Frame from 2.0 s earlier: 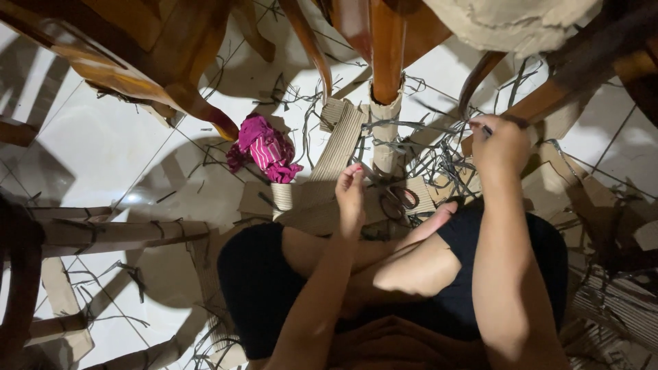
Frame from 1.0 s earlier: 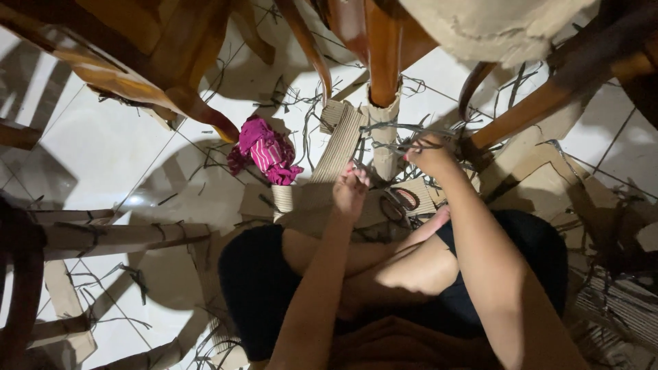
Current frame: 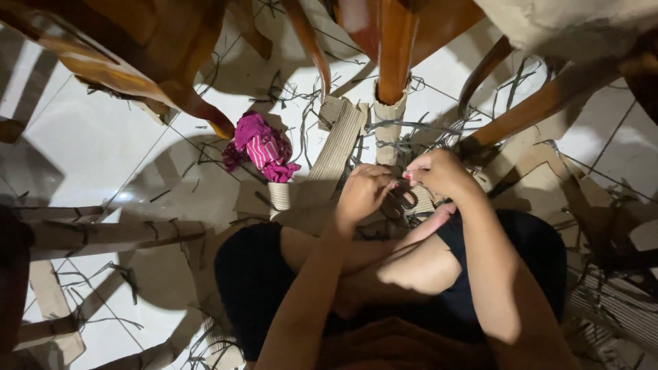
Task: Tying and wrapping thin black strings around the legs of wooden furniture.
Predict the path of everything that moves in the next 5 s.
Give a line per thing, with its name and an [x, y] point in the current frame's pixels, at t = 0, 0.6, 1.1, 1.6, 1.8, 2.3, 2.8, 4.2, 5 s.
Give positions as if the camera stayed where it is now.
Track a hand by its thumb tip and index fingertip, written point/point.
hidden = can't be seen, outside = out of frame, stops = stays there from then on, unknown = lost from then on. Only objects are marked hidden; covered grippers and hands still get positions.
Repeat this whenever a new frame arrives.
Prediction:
thin black string: [401, 179] [397, 172] [399, 169] [394, 168] [390, 163] [394, 170] [384, 161] [391, 162] [388, 166]
left hand: [396, 184]/[391, 186] [391, 176]/[385, 169] [393, 171]/[397, 163] [393, 173]/[391, 160] [391, 174]/[387, 162] [382, 175]/[380, 175] [359, 178]/[356, 177] [382, 164]/[385, 160] [390, 164]/[386, 160]
right hand: [413, 175]/[409, 174] [400, 183]/[403, 162] [400, 174]/[398, 166] [397, 169]/[393, 162] [388, 168]/[395, 162] [406, 160]/[406, 165] [415, 148]/[413, 148] [404, 162]/[402, 159] [387, 175]/[395, 164]

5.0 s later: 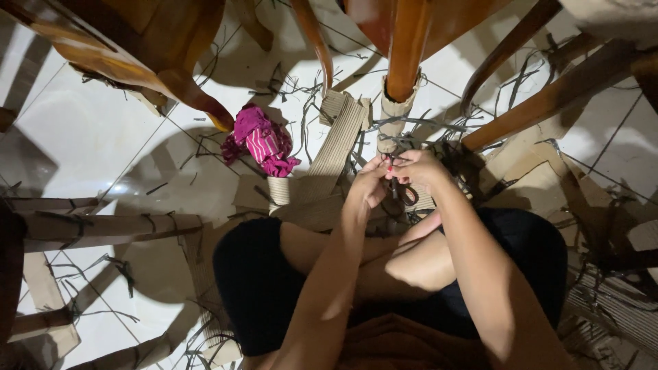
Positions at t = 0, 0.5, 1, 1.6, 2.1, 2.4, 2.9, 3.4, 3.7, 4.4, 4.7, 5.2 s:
left hand: [391, 159]/[387, 155] [389, 154]/[386, 152] [385, 154]/[384, 154] [392, 163]/[391, 156] [383, 165]/[377, 160] [385, 164]/[384, 156] [387, 158]/[386, 158] [374, 157]/[376, 159] [359, 172]/[354, 172] [380, 198]/[385, 199] [370, 201]/[376, 199] [354, 206]/[355, 200]
right hand: [388, 169]/[397, 159] [391, 169]/[396, 155] [387, 163]/[390, 159] [390, 156]/[392, 158] [390, 162]/[393, 155] [393, 162]/[396, 153] [392, 161]/[394, 154] [409, 148]/[406, 146] [424, 156]/[436, 139] [392, 229]/[396, 219] [401, 240]/[400, 232] [430, 238]/[427, 232]

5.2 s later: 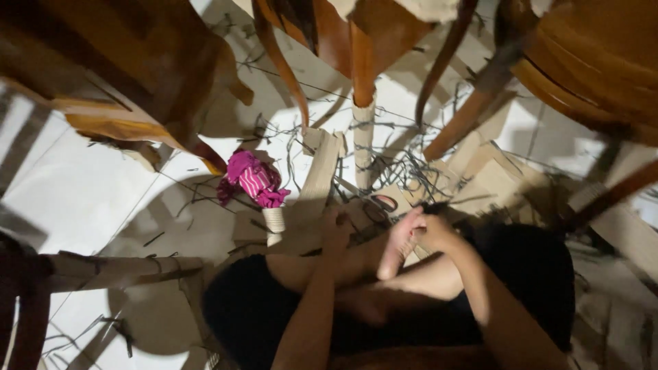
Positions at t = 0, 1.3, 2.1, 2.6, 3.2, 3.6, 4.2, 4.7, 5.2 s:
wooden chair with curved legs: [362, 39] [362, 39] [399, 27] [382, 20] [374, 27] [349, 21] [333, 43] [335, 63] [335, 63]
long corrugated cardboard strip: [320, 177] [445, 171] [425, 189] [425, 189] [425, 189] [425, 189] [425, 189] [381, 243] [382, 226]
thin black string: hidden [382, 188] [356, 147] [375, 151] [337, 145] [305, 136] [270, 137] hidden hidden
left hand: [345, 214]/[345, 210] [384, 192]/[388, 183] [382, 146]/[353, 125] [365, 135]/[352, 143] [332, 137]/[312, 123] [293, 123]/[278, 110] [279, 135]/[247, 123] [370, 241]/[353, 216] [366, 224]/[365, 215]
right hand: [413, 231]/[410, 228] [397, 192]/[400, 182] [424, 133]/[435, 126] [441, 90]/[442, 81] [433, 100]/[431, 87] [416, 111]/[414, 107] [388, 144]/[395, 124] [399, 248]/[376, 221] [402, 242]/[375, 215]

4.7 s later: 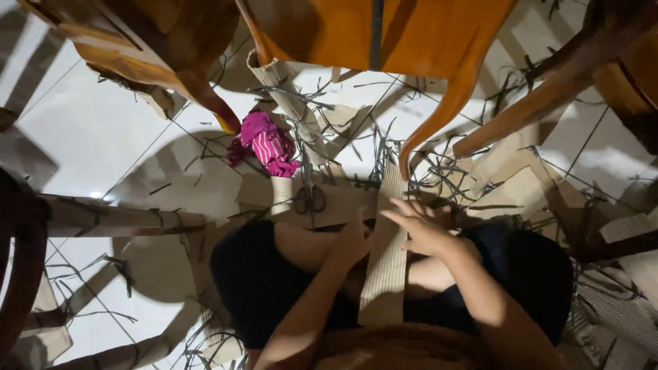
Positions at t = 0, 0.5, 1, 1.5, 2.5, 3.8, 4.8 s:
wooden chair with curved legs: [375, 36] [375, 36] [362, 24] [353, 1] outside stops
long corrugated cardboard strip: [387, 247] [392, 232] [412, 223] [409, 202] [430, 159] [425, 136] [466, 122]
thin black string: hidden hidden hidden [363, 216] [378, 157] [384, 140] [400, 183]
left hand: [375, 237]/[363, 208] [375, 220]/[375, 210] [383, 218]/[392, 204] [377, 214]/[386, 215] [392, 158]/[386, 156] [397, 144]/[382, 119] [392, 175]/[393, 162]
right hand: [404, 249]/[386, 217] [409, 250]/[386, 213] [405, 146]/[412, 142] [401, 145]/[402, 138] [431, 180]/[434, 176] [413, 169]/[427, 154] [395, 205]/[397, 200]

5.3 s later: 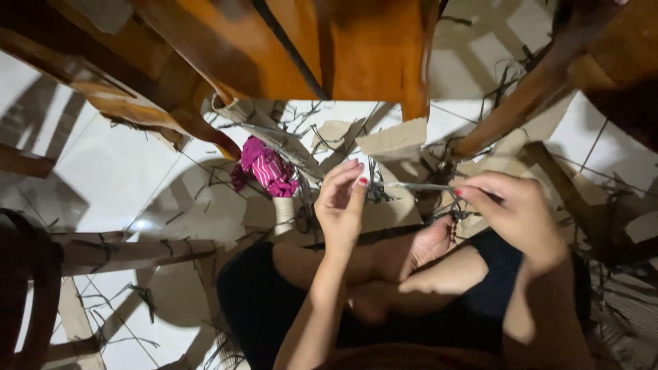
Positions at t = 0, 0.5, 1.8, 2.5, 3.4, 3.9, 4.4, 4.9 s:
long corrugated cardboard strip: [397, 154] [397, 154] [431, 137] [429, 133] [415, 134] [409, 132] [408, 128] [406, 128]
thin black string: [411, 186] [492, 164] [463, 170] [451, 133] [405, 151] [414, 140] [416, 145] [419, 151]
left hand: [362, 179]/[363, 173] [415, 139]/[398, 132] [428, 142]/[395, 113] [428, 138]/[395, 116] [416, 152]/[391, 151] [405, 146]/[400, 132] [411, 139]/[412, 139] [414, 143]/[416, 150]
right hand: [461, 192]/[458, 185] [513, 173]/[510, 168] [446, 104]/[465, 118] [458, 131]/[461, 115] [414, 141]/[400, 133] [434, 135]/[419, 140] [429, 138]/[414, 142] [422, 156]/[430, 138]

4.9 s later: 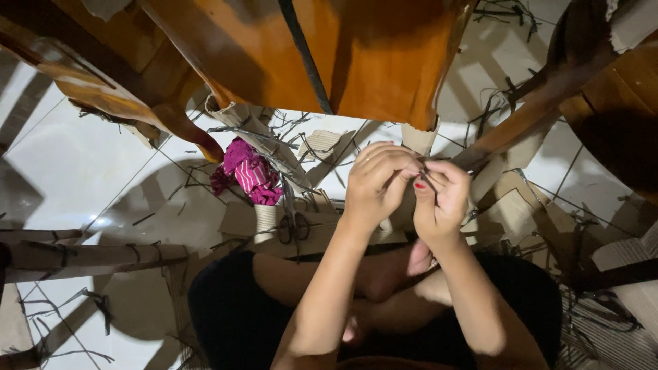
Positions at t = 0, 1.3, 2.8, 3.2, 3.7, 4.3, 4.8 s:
thin black string: [422, 172] [425, 170] [416, 167] [415, 162] [407, 162] [410, 152] [408, 161]
left hand: [419, 164]/[419, 170] [423, 163]/[427, 169] [409, 162]/[401, 158] [395, 149]/[386, 153] [375, 145]/[370, 166] [378, 142]/[365, 137] [353, 161]/[388, 155]
right hand: [423, 176]/[432, 159] [431, 163]/[429, 167] [428, 163]/[422, 167] [427, 163]/[432, 169] [420, 175]/[419, 188] [431, 145]/[426, 157] [431, 153]/[428, 161]

